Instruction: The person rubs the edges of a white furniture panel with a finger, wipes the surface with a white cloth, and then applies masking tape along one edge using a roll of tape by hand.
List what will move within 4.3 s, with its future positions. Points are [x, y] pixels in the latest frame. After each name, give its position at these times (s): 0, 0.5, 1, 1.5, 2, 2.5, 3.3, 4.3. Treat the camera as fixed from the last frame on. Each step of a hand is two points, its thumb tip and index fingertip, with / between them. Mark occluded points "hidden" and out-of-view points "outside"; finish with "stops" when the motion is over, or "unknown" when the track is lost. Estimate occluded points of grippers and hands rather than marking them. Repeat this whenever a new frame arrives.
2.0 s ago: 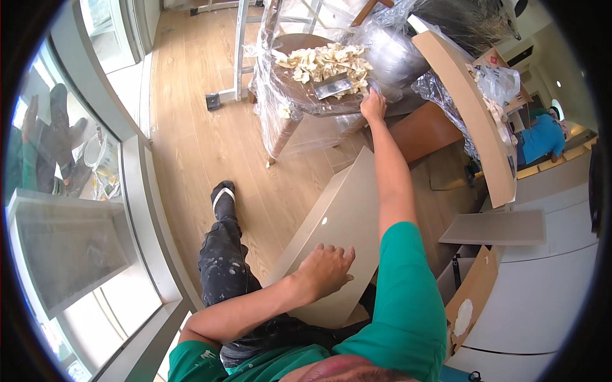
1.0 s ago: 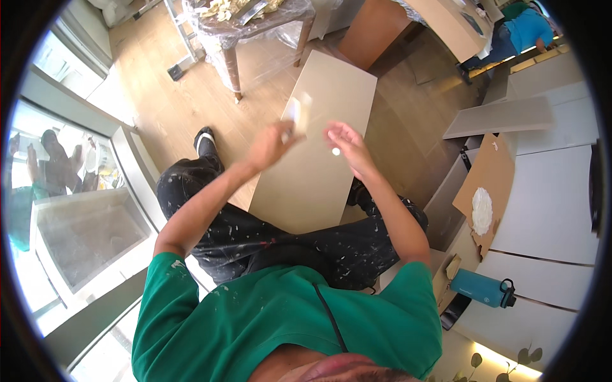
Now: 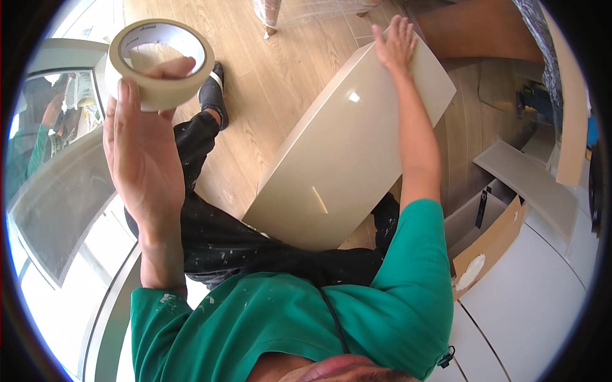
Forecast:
roll of cream masking tape: [161, 63] [188, 49] [346, 185] [400, 284] [391, 287] [374, 295] [384, 288] [363, 291]
left hand: [112, 99]/[158, 67] [166, 61]/[202, 43] [340, 190]/[350, 174] [253, 211]/[283, 201] [289, 190]/[320, 170] [385, 80]/[400, 50] [262, 234]/[290, 224] [412, 137]/[430, 114]
right hand: [374, 26]/[398, 14] [338, 80]/[363, 60] [320, 254]/[366, 226] [375, 290]/[388, 286] [373, 283]/[379, 286] [351, 288]/[359, 288] [365, 285]/[371, 283] [341, 283]/[351, 284]

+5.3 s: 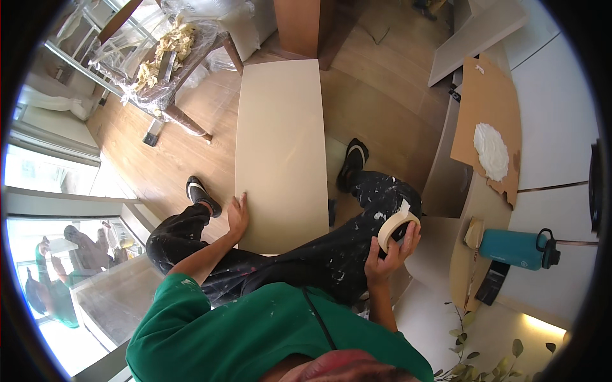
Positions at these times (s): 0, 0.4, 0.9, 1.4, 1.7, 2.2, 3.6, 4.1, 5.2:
roll of cream masking tape: [399, 231] [402, 230] [280, 171] [144, 149] [142, 146] [162, 136] [224, 170] [240, 248] [243, 207]
left hand: [245, 193]/[240, 202] [254, 171]/[250, 178] [280, 190]/[288, 170] [128, 145]/[138, 135] [124, 141]/[136, 134] [155, 130]/[175, 136] [211, 160]/[224, 174] [245, 237]/[231, 231] [242, 197]/[251, 202]
right hand: [374, 238]/[384, 237] [380, 237]/[389, 240] [275, 199]/[283, 164] [259, 235]/[242, 209] [247, 180]/[242, 155] [243, 163]/[242, 172] [229, 55]/[231, 53] [284, 2]/[286, 1] [265, 43]/[269, 43]

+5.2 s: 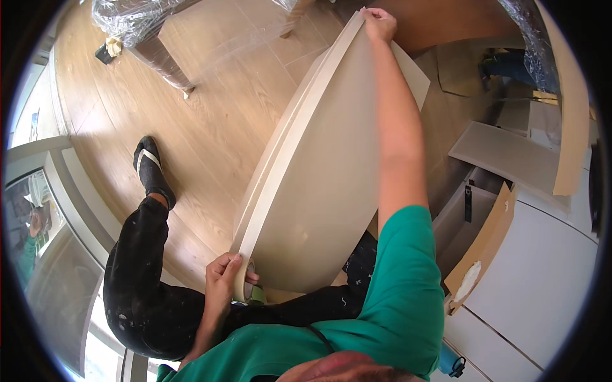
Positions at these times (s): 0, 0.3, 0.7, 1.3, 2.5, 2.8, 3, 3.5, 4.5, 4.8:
roll of cream masking tape: [245, 281] [247, 282] [248, 282] [250, 282] [255, 272] [252, 264] [256, 261] [256, 262] [254, 266] [249, 273]
left hand: [239, 256]/[249, 265] [239, 254]/[250, 263] [240, 255]/[251, 264] [242, 257]/[252, 265] [248, 248]/[256, 250] [243, 243]/[251, 242] [247, 240]/[255, 238] [247, 243]/[256, 240] [245, 246]/[253, 243] [239, 252]/[248, 249]
right hand: [358, 9]/[362, 12] [361, 10]/[365, 12] [367, 12]/[367, 12] [368, 9]/[372, 9] [338, 59]/[348, 67] [333, 64]/[338, 73] [328, 64]/[337, 70] [321, 70]/[335, 76] [337, 53]/[341, 62] [333, 40]/[342, 48]

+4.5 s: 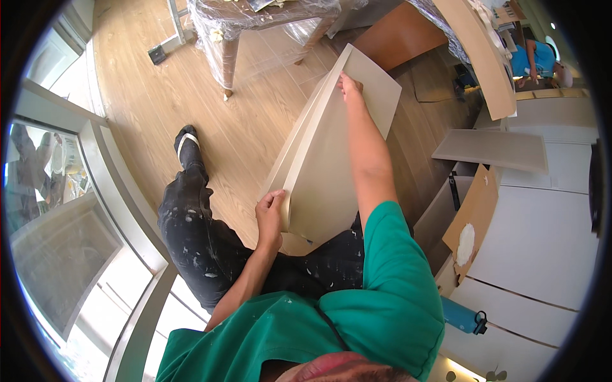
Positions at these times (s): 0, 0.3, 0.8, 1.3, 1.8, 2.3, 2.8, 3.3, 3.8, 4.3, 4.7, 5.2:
right hand: [337, 72]/[340, 79] [334, 64]/[340, 70] [341, 64]/[349, 70] [338, 66]/[348, 70] [337, 66]/[347, 70] [338, 66]/[347, 71] [338, 68]/[351, 69] [344, 57]/[349, 46] [323, 84]/[333, 77] [325, 90]/[334, 92] [330, 83]/[333, 87] [322, 90]/[332, 93]

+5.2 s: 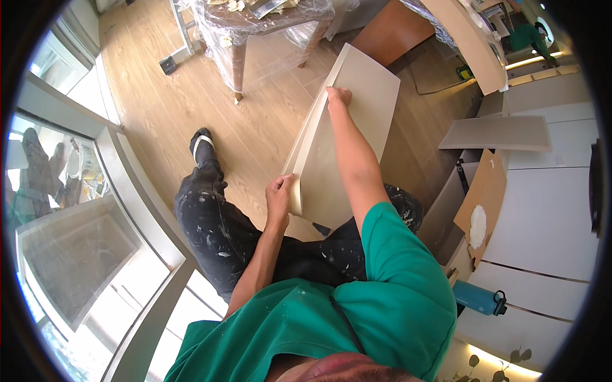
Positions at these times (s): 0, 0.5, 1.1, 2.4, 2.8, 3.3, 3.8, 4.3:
left hand: [290, 175]/[296, 178] [292, 176]/[297, 178] [291, 176]/[297, 178] [288, 188]/[293, 192] [287, 185]/[293, 190] [285, 176]/[286, 184] stops
right hand: [324, 88]/[334, 90] [325, 88]/[335, 91] [326, 89]/[335, 90] [340, 54]/[344, 47] [334, 74]/[338, 63] [318, 111]/[325, 114] stops

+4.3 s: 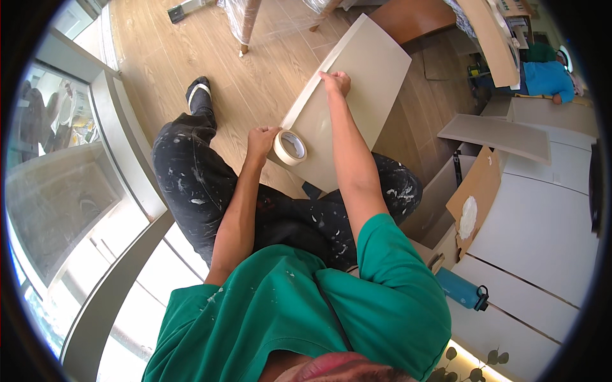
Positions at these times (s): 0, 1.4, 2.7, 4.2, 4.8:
right hand: [319, 74]/[330, 77] [323, 70]/[332, 56] [301, 102]/[312, 104] stops

